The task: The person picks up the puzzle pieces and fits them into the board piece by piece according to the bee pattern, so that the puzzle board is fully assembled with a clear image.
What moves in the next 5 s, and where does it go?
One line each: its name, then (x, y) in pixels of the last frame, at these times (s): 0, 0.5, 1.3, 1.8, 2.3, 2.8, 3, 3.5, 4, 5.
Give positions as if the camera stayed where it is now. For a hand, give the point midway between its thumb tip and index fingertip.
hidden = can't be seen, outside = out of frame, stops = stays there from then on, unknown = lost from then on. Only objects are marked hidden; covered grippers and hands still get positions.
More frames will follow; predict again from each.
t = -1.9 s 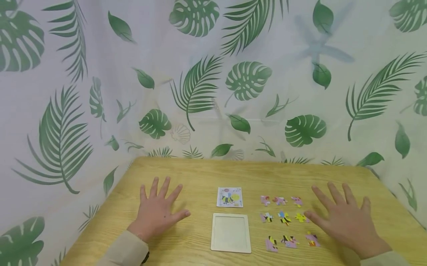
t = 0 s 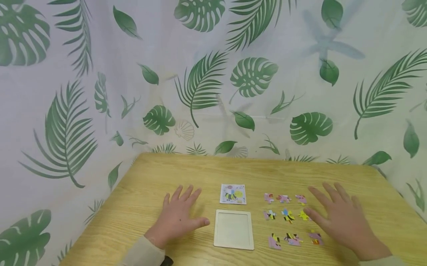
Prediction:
pink corner puzzle piece with red patch: (269, 198) (269, 198) (269, 198) (268, 198) (268, 197) (260, 201) (250, 208) (232, 214) (226, 218) (223, 218)
left hand: (212, 198) (227, 213) (228, 221) stops
right hand: (305, 193) (282, 188) (270, 192) (270, 193) (269, 192) (261, 192) (253, 198) (237, 203) (232, 208) (230, 206)

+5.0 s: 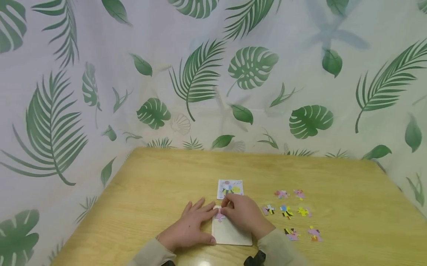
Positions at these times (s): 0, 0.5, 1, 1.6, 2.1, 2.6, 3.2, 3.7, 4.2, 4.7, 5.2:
left hand: (224, 216) (225, 216) (224, 205) (226, 205) (225, 204) (225, 204) (224, 213) stops
right hand: (227, 203) (229, 203) (229, 203) (229, 204) (228, 204) (229, 204) (230, 204) (230, 205) (256, 194) (276, 189) (285, 186)

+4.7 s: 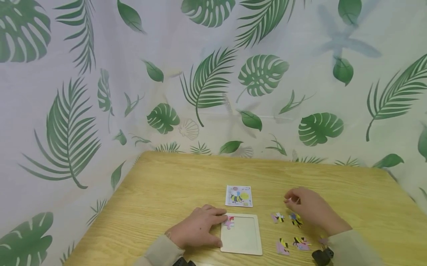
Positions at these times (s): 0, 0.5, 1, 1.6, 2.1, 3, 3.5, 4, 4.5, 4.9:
pink edge puzzle piece with red tab: (291, 202) (291, 202) (290, 201) (290, 202) (291, 202) (276, 206) (261, 213) (245, 220) (237, 221) (237, 221)
right hand: (285, 196) (294, 193) (292, 196) (292, 196) (292, 197) (278, 197) (264, 203) (250, 208) (245, 210) (244, 210)

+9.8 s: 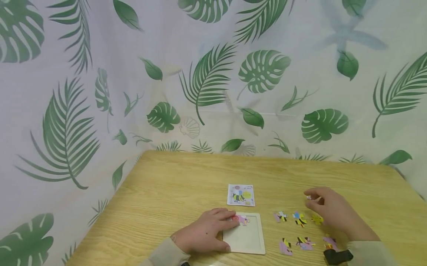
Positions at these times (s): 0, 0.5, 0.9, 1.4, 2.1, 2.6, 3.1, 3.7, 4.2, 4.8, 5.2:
pink corner puzzle piece with yellow tab: (313, 201) (313, 201) (313, 200) (315, 201) (316, 200) (293, 206) (266, 217) (254, 222) stops
right hand: (302, 193) (309, 194) (308, 195) (309, 196) (313, 190) (291, 196) (267, 205) (256, 209) stops

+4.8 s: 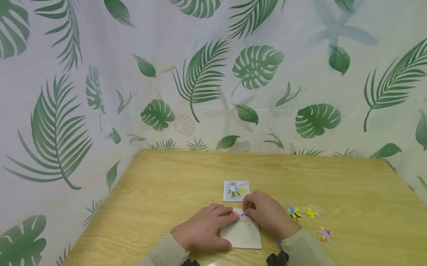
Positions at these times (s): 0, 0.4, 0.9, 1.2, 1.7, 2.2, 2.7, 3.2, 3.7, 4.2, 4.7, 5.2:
left hand: (241, 222) (247, 225) (246, 223) (246, 223) (242, 220) (231, 214) stops
right hand: (249, 205) (250, 205) (251, 205) (251, 205) (249, 207) (249, 207) (249, 207) (252, 204) (276, 199) (274, 201) stops

